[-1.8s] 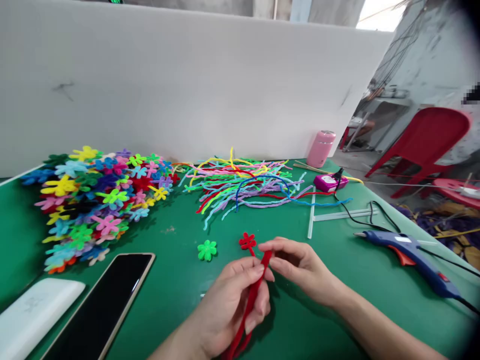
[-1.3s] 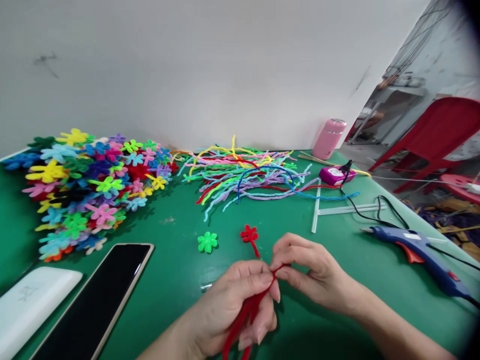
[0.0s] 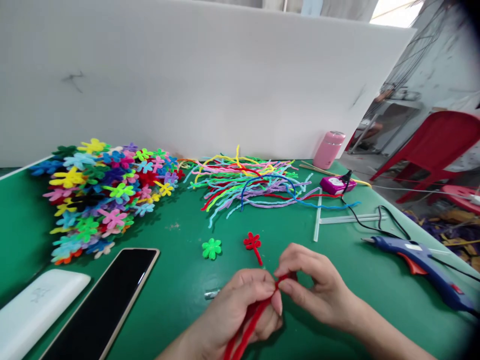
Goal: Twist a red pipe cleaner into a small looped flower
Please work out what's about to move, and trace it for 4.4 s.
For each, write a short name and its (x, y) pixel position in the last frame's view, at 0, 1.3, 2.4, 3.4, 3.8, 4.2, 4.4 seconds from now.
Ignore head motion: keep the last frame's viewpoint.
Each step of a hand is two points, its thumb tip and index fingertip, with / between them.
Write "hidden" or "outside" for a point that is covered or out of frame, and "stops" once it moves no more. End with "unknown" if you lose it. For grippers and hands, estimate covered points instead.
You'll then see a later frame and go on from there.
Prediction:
red pipe cleaner: (267, 297) (265, 270) (251, 268) (268, 273) (267, 269) stops
left hand: (274, 283)/(277, 309) (270, 265)/(277, 281) (252, 249)/(259, 258) (268, 263)/(276, 283) (272, 262)/(275, 279) (268, 266)/(267, 291) (267, 267)/(261, 295)
right hand: (282, 287)/(280, 284) (274, 253)/(272, 262) (266, 289)/(259, 289) (267, 292)/(268, 296) (271, 279)/(273, 287) (272, 265)/(277, 279) (273, 265)/(278, 279)

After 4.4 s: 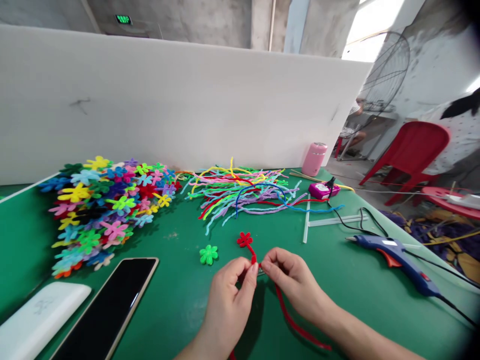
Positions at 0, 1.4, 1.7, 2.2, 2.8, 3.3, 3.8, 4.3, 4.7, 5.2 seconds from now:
red pipe cleaner: (258, 267) (252, 276) (252, 276) (254, 273) (249, 275) (249, 274) (259, 272) (262, 277) (262, 274) (263, 273)
left hand: (259, 265)/(253, 290) (258, 259)/(254, 276) (259, 260)/(254, 280) (258, 259)/(253, 280) (253, 258)/(254, 273) (255, 260)/(254, 275) (261, 260)/(260, 281) (266, 268)/(267, 282) (263, 269)/(262, 285) (260, 260)/(254, 280)
right hand: (264, 262)/(269, 277) (266, 272)/(255, 264) (265, 271)/(255, 266) (266, 270)/(259, 267) (257, 272)/(253, 266) (259, 269)/(254, 268) (266, 270)/(263, 272) (271, 267)/(271, 274) (272, 269)/(272, 278) (272, 269)/(274, 278)

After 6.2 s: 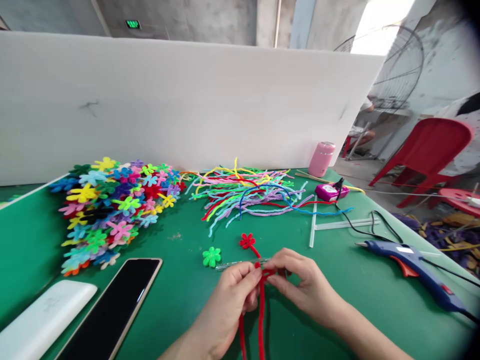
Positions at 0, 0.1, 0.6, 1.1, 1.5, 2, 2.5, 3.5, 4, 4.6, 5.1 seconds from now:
red pipe cleaner: (263, 276) (262, 276) (264, 282) (268, 283) (264, 280) (266, 286) (271, 283) (272, 286) (268, 322) (271, 288) (270, 286)
left hand: (265, 268)/(255, 289) (266, 270)/(258, 288) (268, 276)/(259, 295) (268, 290)/(267, 312) (267, 280)/(262, 303) (272, 280)/(262, 294) (274, 289)/(270, 313) (277, 281)/(268, 302) (288, 297)/(273, 315) (277, 281)/(273, 301) (275, 278)/(279, 291)
right hand: (271, 279)/(262, 274) (272, 279)/(262, 273) (273, 281)/(269, 285) (273, 280)/(281, 294) (271, 278)/(276, 291) (274, 283)/(274, 291) (270, 275)/(282, 294) (276, 269)/(274, 278) (275, 288)/(278, 292) (273, 268)/(277, 281) (274, 266)/(278, 280)

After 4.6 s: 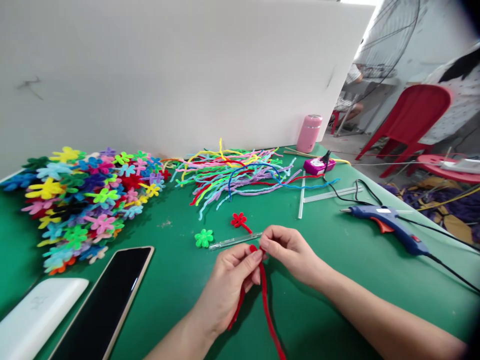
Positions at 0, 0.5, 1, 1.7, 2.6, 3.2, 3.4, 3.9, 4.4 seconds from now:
red pipe cleaner: (259, 258) (258, 256) (249, 248) (249, 250) (245, 248) (248, 249) (249, 249) (251, 249) (246, 247)
left hand: (264, 251)/(261, 269) (262, 248)/(266, 259) (250, 239)/(252, 246) (255, 243)/(256, 251) (252, 244)/(253, 254) (253, 242)/(251, 254) (253, 244)/(253, 256) (251, 249)/(250, 260) (247, 243)/(248, 256)
right hand: (260, 240)/(264, 251) (261, 238)/(265, 250) (248, 256)/(259, 263) (253, 251)/(260, 260) (255, 245)/(259, 255) (257, 252)/(251, 247) (258, 255)/(250, 252) (257, 253)/(254, 254) (253, 247)/(249, 248)

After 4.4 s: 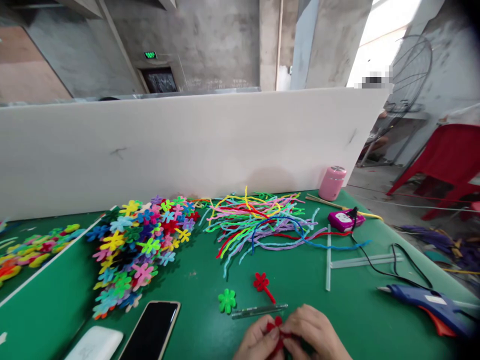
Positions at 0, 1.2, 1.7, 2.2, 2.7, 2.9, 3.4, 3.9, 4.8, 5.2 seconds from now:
left hand: (278, 328)/(278, 339) (276, 317)/(279, 334) (286, 335)/(284, 343) (283, 335)/outside (287, 337)/(291, 357) (285, 335)/(288, 353) (280, 320)/(280, 338) (283, 324)/(281, 339) (281, 335)/(278, 358) (277, 329)/(271, 343)
right hand: (285, 337)/(282, 337) (286, 330)/(279, 322) (285, 330)/(285, 335) (285, 337)/(289, 346) (290, 336)/(294, 347) (290, 334)/(294, 345) (286, 340)/(282, 332) (287, 336)/(282, 330) (285, 332)/(291, 348) (284, 344)/(279, 334)

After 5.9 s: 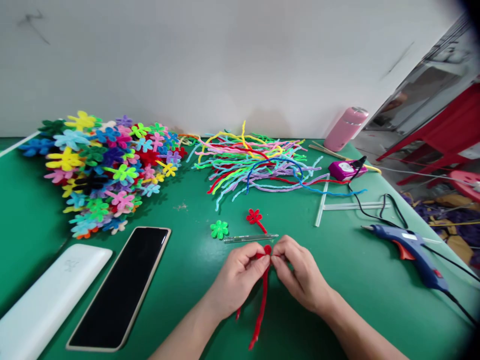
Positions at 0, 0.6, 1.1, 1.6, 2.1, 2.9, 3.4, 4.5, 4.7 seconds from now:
red pipe cleaner: (266, 255) (267, 256) (264, 257) (267, 257) (273, 259) (265, 252) (264, 253) (280, 268) (281, 259)
left hand: (272, 256)/(266, 272) (270, 259)/(268, 277) (270, 254)/(264, 265) (272, 256)/(268, 269) (272, 265)/(272, 281) (264, 249)/(262, 257) (266, 250)/(261, 262) (279, 268)/(274, 290) (280, 256)/(275, 276)
right hand: (275, 259)/(275, 266) (272, 252)/(276, 267) (275, 259)/(267, 253) (276, 261)/(274, 266) (272, 254)/(279, 265) (275, 249)/(274, 257) (269, 257)/(274, 269) (278, 274)/(284, 296) (283, 261)/(285, 284)

